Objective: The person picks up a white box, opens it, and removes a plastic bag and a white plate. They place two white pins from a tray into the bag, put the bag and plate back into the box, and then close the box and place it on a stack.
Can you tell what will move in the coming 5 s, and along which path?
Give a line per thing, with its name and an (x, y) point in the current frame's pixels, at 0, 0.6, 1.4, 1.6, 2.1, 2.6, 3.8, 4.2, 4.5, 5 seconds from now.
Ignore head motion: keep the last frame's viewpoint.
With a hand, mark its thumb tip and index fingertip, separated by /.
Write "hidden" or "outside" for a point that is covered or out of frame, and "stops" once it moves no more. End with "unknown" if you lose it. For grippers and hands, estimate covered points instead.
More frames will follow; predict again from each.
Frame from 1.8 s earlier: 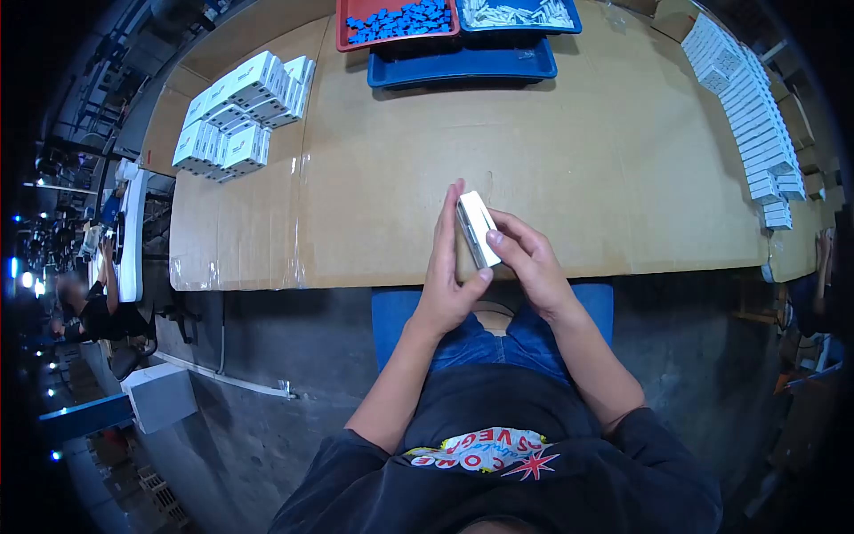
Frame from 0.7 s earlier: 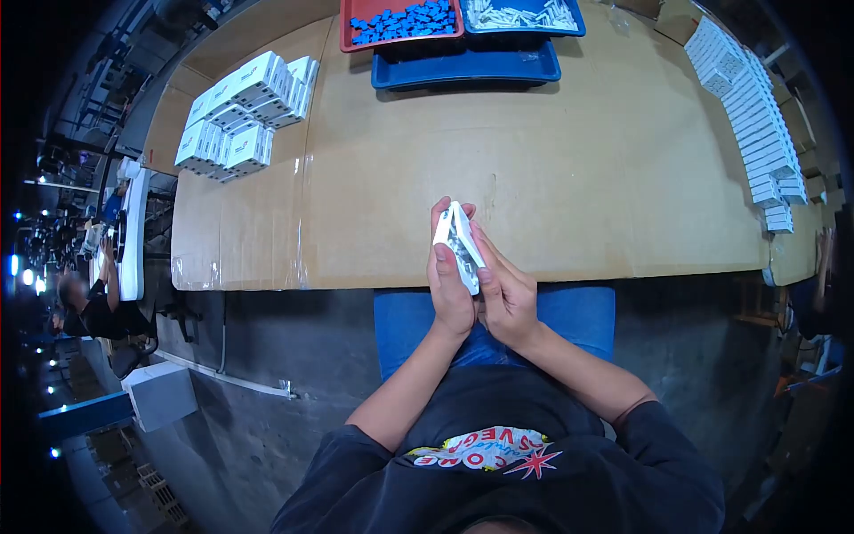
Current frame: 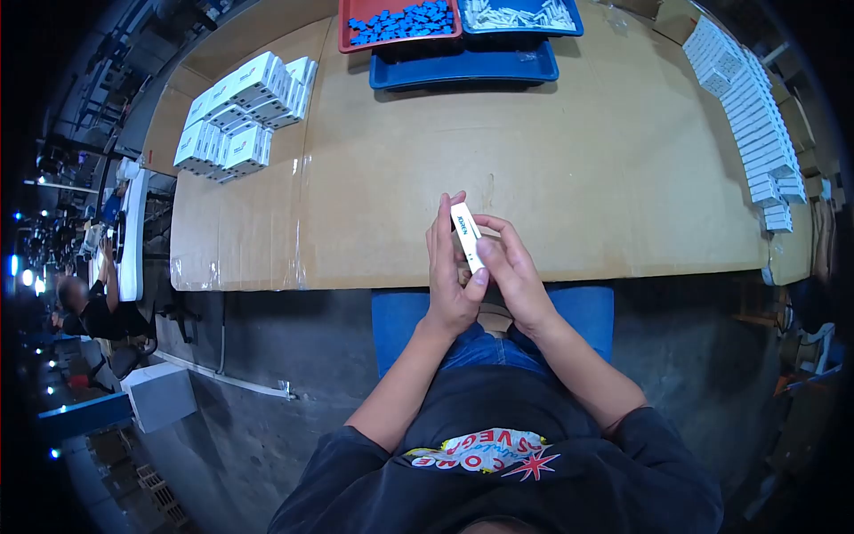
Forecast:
white plastic box base: (466, 239) (456, 243) (467, 262) (472, 266) (488, 242) (447, 246) (457, 241) (473, 264) (474, 267) (437, 219)
white square box lid: (475, 234) (467, 238) (489, 262) (489, 274) (507, 259) (472, 264) (474, 255) (487, 262) (503, 274) (503, 185)
left hand: (489, 268)/(443, 196) (458, 269)/(447, 213) (437, 231)/(488, 229) (453, 240)/(497, 242) (487, 270)/(485, 225) (450, 255)/(471, 239) (457, 248)/(480, 251) (502, 311)/(457, 228) (488, 318)/(459, 245) (461, 264)/(416, 219)
right hand: (478, 242)/(470, 222) (467, 258)/(460, 229) (477, 302)/(476, 231) (475, 312)/(480, 241) (530, 259)/(504, 216) (486, 301)/(483, 266) (488, 290)/(485, 258) (497, 271)/(483, 249) (500, 296)/(502, 239) (505, 226)/(522, 207)

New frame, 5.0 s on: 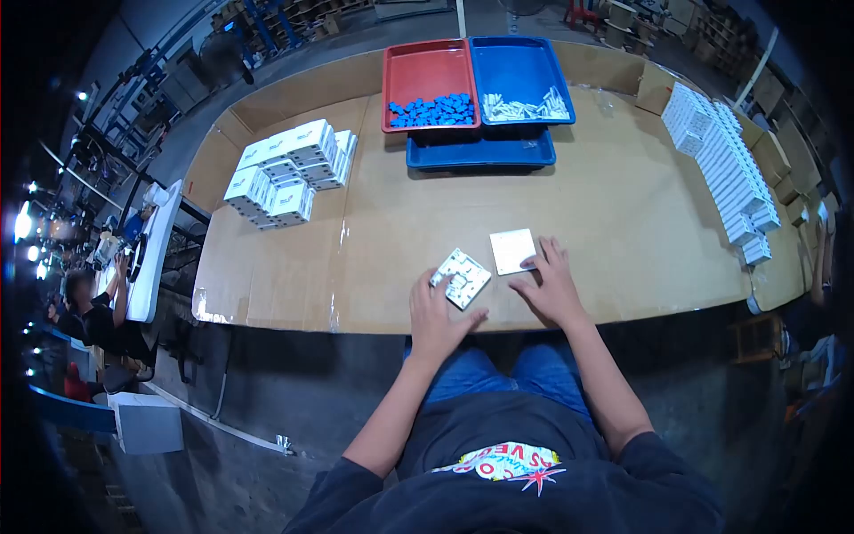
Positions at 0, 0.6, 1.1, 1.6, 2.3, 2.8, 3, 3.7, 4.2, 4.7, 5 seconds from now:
white plastic box base: (460, 278) (462, 255) stops
small clear plastic bag: hidden hidden hidden hidden (488, 255) (499, 266) (498, 271) (498, 272) (502, 279) stops
left hand: (481, 312)/(446, 273) (468, 278)/(455, 249) (467, 274)/(446, 246) (464, 272)/(445, 249) (482, 252)/(482, 249) (488, 258)/(492, 260) (488, 258)/(493, 262) (487, 258)/(493, 262) (492, 264)/(500, 269) stops
right hand: (516, 283)/(528, 268) (517, 261)/(521, 246) (419, 161)/(437, 148) (425, 151)/(440, 144) (507, 247)/(508, 243) (514, 267)/(510, 266) (517, 266)/(513, 267) (514, 271)/(509, 270) (516, 278)/(513, 275) stops

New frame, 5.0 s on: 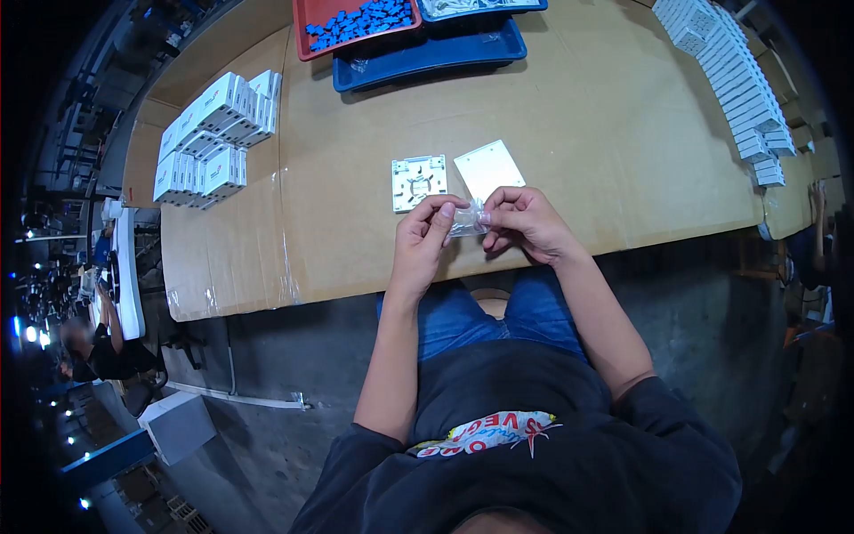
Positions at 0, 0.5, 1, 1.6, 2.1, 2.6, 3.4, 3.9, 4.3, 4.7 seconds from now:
small clear plastic bag: (467, 220) (471, 213) (469, 224) (467, 231) (479, 224) (476, 243) (456, 227) stops
left hand: (450, 205)/(464, 206) (449, 207)/(452, 198) (485, 237)/(472, 201) (491, 240)/(477, 207) (474, 219)/(489, 223) (467, 219)/(492, 234) (438, 201)/(478, 214) stops
right hand: (486, 215)/(482, 212) (495, 197)/(488, 203) (484, 215)/(480, 214) (490, 210)/(468, 210) (501, 201)/(460, 210) (476, 208)/(459, 215) (505, 0)/(499, 0) (515, 2)/outside (509, 1)/outside outside

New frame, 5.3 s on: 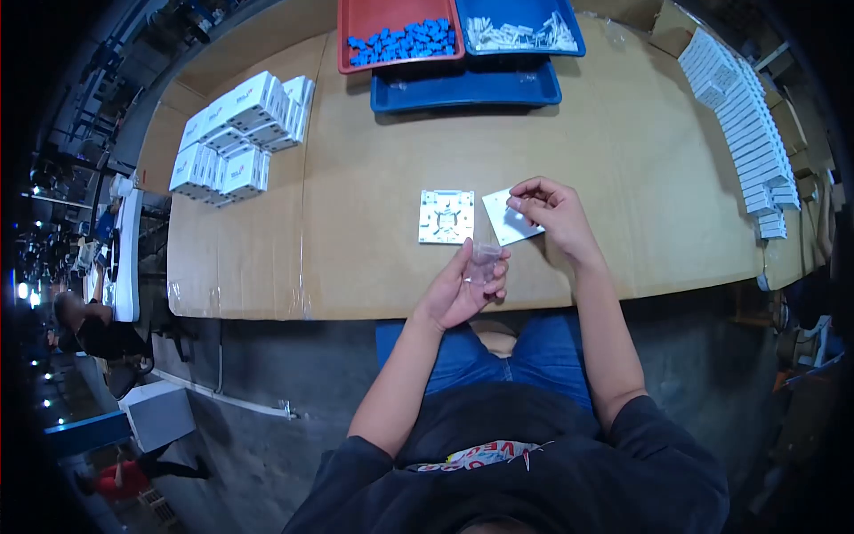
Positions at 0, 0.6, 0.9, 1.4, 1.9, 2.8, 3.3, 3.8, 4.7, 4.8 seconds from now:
small white pin: (508, 200) (489, 248) hidden hidden hidden hidden hidden hidden hidden hidden
small white pin: hidden hidden hidden hidden hidden (565, 21) (510, 241) (492, 268) hidden hidden
left hand: (464, 238)/(508, 254) (472, 244)/(505, 254) (471, 247)/(504, 257) (472, 248)/(506, 258) (468, 241)/(514, 254) (472, 242)/(516, 252) (471, 239)/(515, 253) (478, 254)/(509, 261) (470, 250)/(504, 256) (471, 250)/(504, 255)
right hand: (514, 204)/(513, 196) (498, 250)/(492, 255) (481, 258)/(482, 267) (486, 251)/(480, 252) (573, 44)/(564, 39) (568, 25)/(565, 22) (523, 241)/(520, 231) (501, 265)/(493, 260) (481, 261)/(479, 262) (479, 266)/(479, 266)

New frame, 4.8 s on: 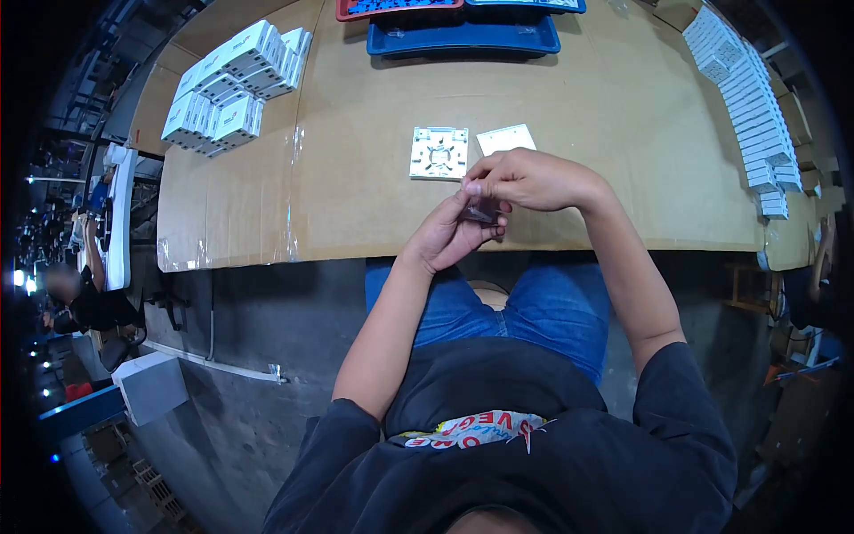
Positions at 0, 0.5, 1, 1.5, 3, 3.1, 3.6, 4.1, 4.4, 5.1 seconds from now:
small white pin: hidden hidden hidden outside (488, 181) (489, 183) hidden hidden hidden hidden
right hand: (472, 192)/(472, 197) (468, 194)/(467, 204) (541, 10)/(533, 8) outside (503, 179)/(495, 170) (502, 180)/(495, 171) (493, 186)/(489, 194) (485, 175)/(479, 183) (482, 190)/(475, 196) outside

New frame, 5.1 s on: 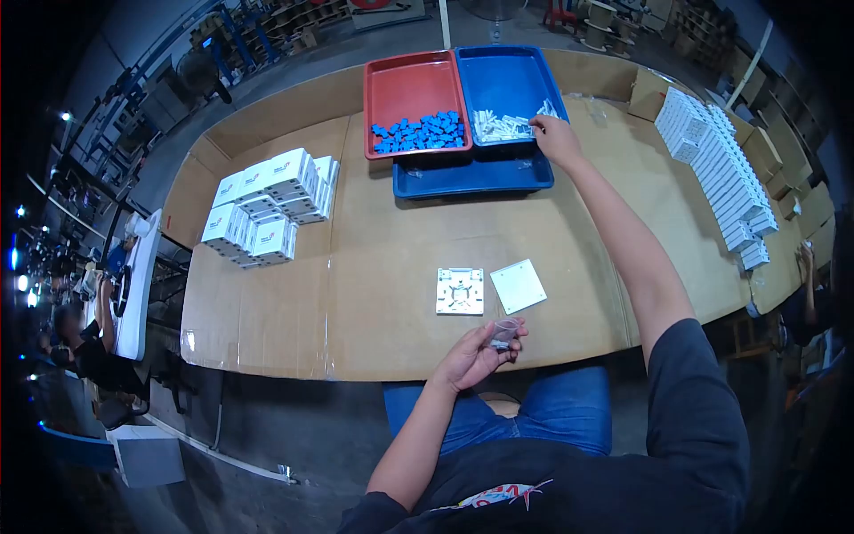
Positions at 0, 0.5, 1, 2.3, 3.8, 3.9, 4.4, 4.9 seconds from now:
small white pin: hidden hidden (540, 96) (505, 322) hidden hidden hidden hidden
left hand: (490, 321)/(519, 321) (492, 316)/(523, 319) (483, 313)/(519, 318) (489, 315)/(514, 317) (484, 320)/(510, 328) (482, 318)/(510, 325) (486, 314)/(517, 315) (503, 332)/(521, 314)
right hand: (536, 127)/(532, 121) (526, 119)/(529, 120) (552, 101)/(542, 99) (517, 322)/(514, 314) (504, 336)/(500, 343) (505, 333)/(496, 336) (523, 222)/(518, 222) (507, 122)/(504, 115)

